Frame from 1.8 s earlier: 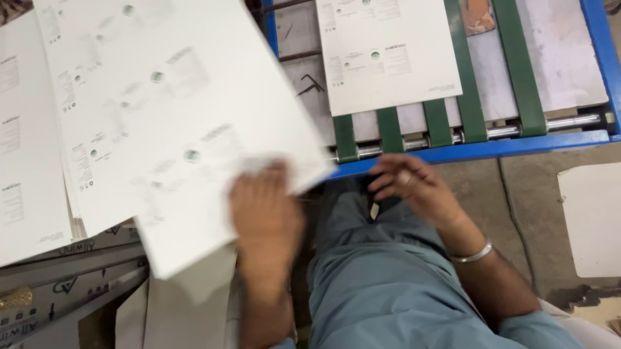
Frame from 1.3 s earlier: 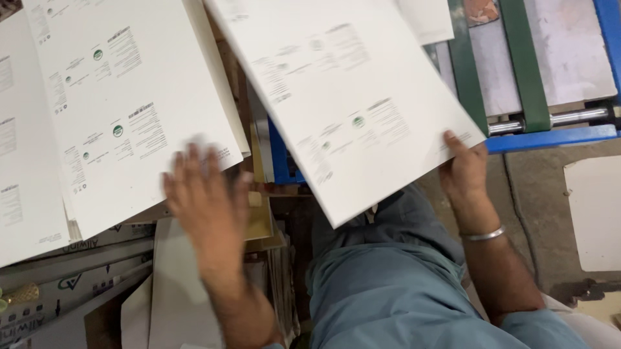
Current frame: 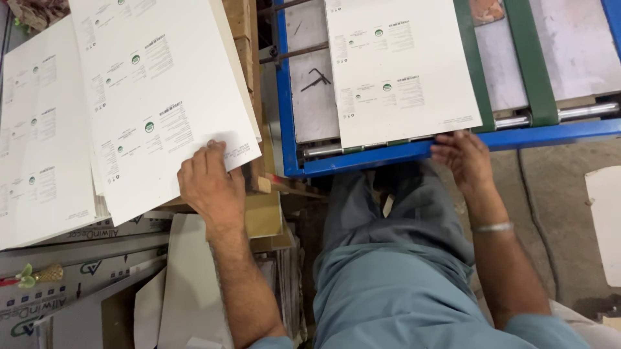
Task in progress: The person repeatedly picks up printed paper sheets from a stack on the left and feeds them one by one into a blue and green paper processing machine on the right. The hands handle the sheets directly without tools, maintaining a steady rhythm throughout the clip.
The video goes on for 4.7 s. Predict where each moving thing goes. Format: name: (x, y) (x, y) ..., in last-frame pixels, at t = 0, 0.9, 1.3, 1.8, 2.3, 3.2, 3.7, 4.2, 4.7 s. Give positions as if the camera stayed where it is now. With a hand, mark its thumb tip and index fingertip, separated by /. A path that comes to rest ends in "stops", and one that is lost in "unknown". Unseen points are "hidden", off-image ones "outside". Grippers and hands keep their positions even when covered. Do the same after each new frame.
white printed paper sheet: (163, 92) (321, 77) (420, 75) (406, 81) (397, 52) hidden hidden hidden hidden
white printed paper sheet: hidden (149, 85) (156, 86) (156, 87) (148, 93) (378, 78) (403, 78) (412, 45) (402, 7)
white printed paper sheet: hidden hidden hidden hidden hidden (140, 124) (156, 77) (172, 73) (158, 81)
left hand: (229, 160)/(220, 144) (333, 176)/(313, 146) (226, 147)/(217, 132) (220, 151)/(218, 135) (221, 163)/(217, 134) (265, 133)/(235, 112) (238, 124)/(226, 118) (235, 152)/(238, 135) (195, 150)/(190, 130)
right hand: (458, 132)/(448, 131) (424, 133)/(423, 119) (491, 141)/(499, 131) (469, 152)/(468, 146) (452, 146)/(442, 141) (492, 130)/(492, 114) (492, 167)/(494, 159) (481, 135)/(484, 125) (444, 132)/(434, 127)

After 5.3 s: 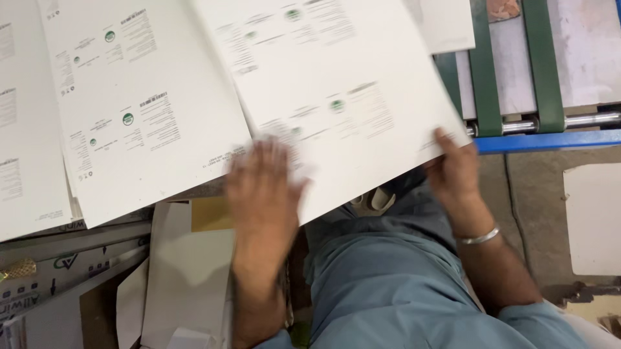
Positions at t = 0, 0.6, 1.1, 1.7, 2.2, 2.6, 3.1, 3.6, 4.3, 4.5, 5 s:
white printed paper sheet: (330, 82) (415, 81) (412, 70) (402, 50) (402, 50) hidden hidden hidden hidden hidden hidden
white printed paper sheet: (141, 87) (139, 93) (150, 96) (141, 122) (298, 112) (435, 67) (417, 89) (409, 56) (408, 34) (408, 34) hidden
white printed paper sheet: hidden hidden hidden hidden (120, 143) (151, 117) (150, 105) (146, 108) (255, 106) (308, 84) (426, 75)
white printed paper sheet: hidden hidden hidden hidden hidden hidden hidden hidden (97, 117) (97, 117) (147, 102)
left hand: (308, 179)/(285, 146) (236, 158)/(222, 140) (247, 163)/(230, 147) (216, 175)/(214, 145) (340, 185)/(312, 144) (245, 163)/(235, 135) (245, 151)/(229, 137) (249, 162)/(232, 143) (367, 196)/(352, 154) (334, 185)/(309, 151) (228, 157)/(227, 148)
right hand: (436, 126)/(432, 121) (487, 170)/(493, 159) (479, 147)/(485, 134) (440, 138)/(428, 129) (426, 132)/(421, 107) (509, 121)/(523, 103) (489, 177)/(495, 164) (476, 114)/(472, 106) (376, 179)/(357, 150) (421, 134)/(418, 121) (493, 152)/(499, 139)

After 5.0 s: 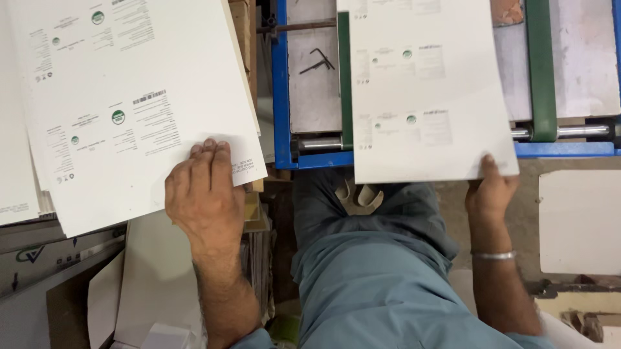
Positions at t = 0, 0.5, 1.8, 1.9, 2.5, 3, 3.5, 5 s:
white printed paper sheet: (427, 78) (413, 87) (395, 25) (395, 25) hidden hidden hidden hidden
white printed paper sheet: (134, 92) (135, 91) (248, 102) (261, 97) (422, 73) (415, 57) (405, 31) hidden
white printed paper sheet: hidden hidden (76, 148) (76, 148) (132, 96) (133, 93) (117, 96) (422, 65)
left hand: (222, 156)/(222, 146) (224, 156)/(222, 148) (347, 191)/(335, 156) (345, 202)/(331, 167) (238, 165)/(224, 139) (242, 159)/(218, 147) (205, 183)/(199, 150) (226, 158)/(211, 141)
right hand: (487, 157)/(493, 144) (470, 169)/(472, 161) (376, 148)/(360, 127) (382, 130)/(373, 109) (484, 156)/(492, 141) (471, 134)/(465, 128) (423, 154)/(411, 147) (462, 169)/(467, 159)

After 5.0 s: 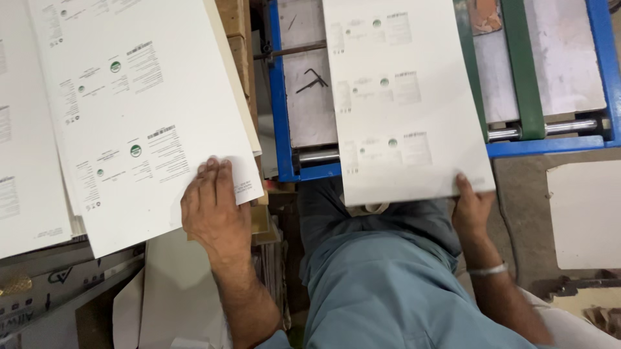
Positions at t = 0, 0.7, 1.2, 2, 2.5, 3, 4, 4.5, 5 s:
white printed paper sheet: (406, 97) (402, 66) (402, 66) hidden hidden hidden hidden hidden hidden
white printed paper sheet: (144, 111) (138, 119) (311, 93) (405, 107) (403, 71) (396, 45) hidden hidden hidden
white printed paper sheet: hidden hidden (133, 116) (142, 111) (143, 108) (136, 108) (423, 74) (406, 92) (398, 50)
left hand: (238, 181)/(224, 167) (202, 191)/(197, 163) (333, 201)/(308, 166) (227, 187)/(226, 169) (231, 193)/(227, 170) (216, 198)/(208, 171) (235, 188)/(232, 165) (244, 187)/(228, 168) (231, 204)/(224, 171)
right hand: (459, 177)/(464, 167) (427, 161)/(415, 156) (417, 150)/(416, 135) (470, 195)/(474, 183) (462, 136)/(471, 127) (434, 148)/(421, 145) (486, 144)/(496, 132) (471, 167)/(477, 155) (430, 148)/(419, 146)

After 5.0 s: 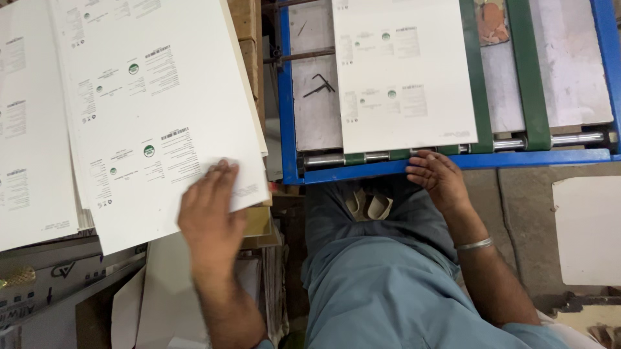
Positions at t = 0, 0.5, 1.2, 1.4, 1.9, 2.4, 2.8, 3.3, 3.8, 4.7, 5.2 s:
white printed paper sheet: (160, 111) (247, 125) (410, 92) (405, 108) (402, 86) (397, 55) (397, 55) hidden hidden hidden hidden
white printed paper sheet: hidden (107, 135) (157, 113) (158, 109) (161, 116) (154, 118) (269, 114) (415, 76) (408, 110) (396, 57) (396, 57)
white printed paper sheet: hidden hidden hidden hidden hidden hidden (112, 134) (154, 109) (156, 108) (150, 117) (337, 92)
left hand: (237, 202)/(231, 169) (378, 212)/(359, 170) (247, 174)/(242, 154) (248, 171)/(237, 153) (251, 175)/(239, 162) (223, 183)/(220, 153) (354, 198)/(337, 162) (249, 168)/(239, 147) (240, 172)/(232, 153) (226, 177)/(216, 149) (304, 177)/(280, 150)
right hand: (432, 155)/(420, 152) (383, 175)/(368, 157) (482, 168)/(489, 156) (478, 196)/(479, 186) (472, 153)/(474, 141) (422, 157)/(408, 150) (396, 152)/(387, 139) (490, 138)/(498, 126) (477, 196)/(481, 185) (418, 158)/(405, 150) (432, 141)/(433, 128)

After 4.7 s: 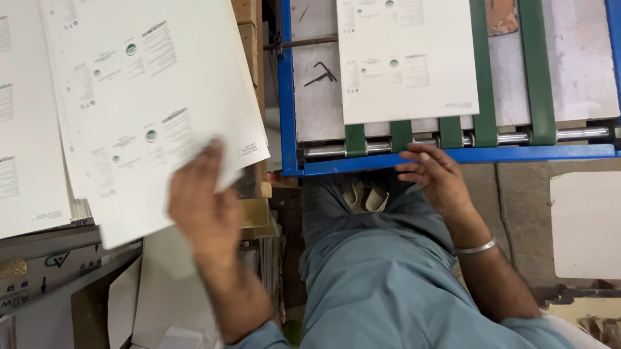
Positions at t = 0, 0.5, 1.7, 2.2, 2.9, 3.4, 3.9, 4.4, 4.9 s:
white printed paper sheet: (150, 107) (344, 84) (411, 75) (408, 52) (408, 52) hidden hidden hidden hidden
white printed paper sheet: hidden (151, 84) (157, 102) (146, 102) (386, 82) (419, 98) (412, 80) (405, 55) (405, 55)
white printed paper sheet: hidden hidden hidden hidden (150, 88) (152, 93) (159, 99) (162, 112) (371, 76)
left hand: (229, 171)/(220, 142) (309, 173)/(285, 144) (242, 165)/(234, 149) (212, 174)/(207, 140) (249, 161)/(232, 132) (229, 160)/(223, 140) (240, 168)/(229, 149) (229, 186)/(225, 150) (306, 174)/(280, 142)
right hand: (425, 155)/(411, 146) (440, 138)/(442, 124) (472, 145)/(478, 134) (423, 156)/(410, 146) (484, 130)/(490, 114) (483, 187)/(483, 179) (472, 156)/(474, 146) (418, 163)/(405, 154) (450, 141)/(454, 126)

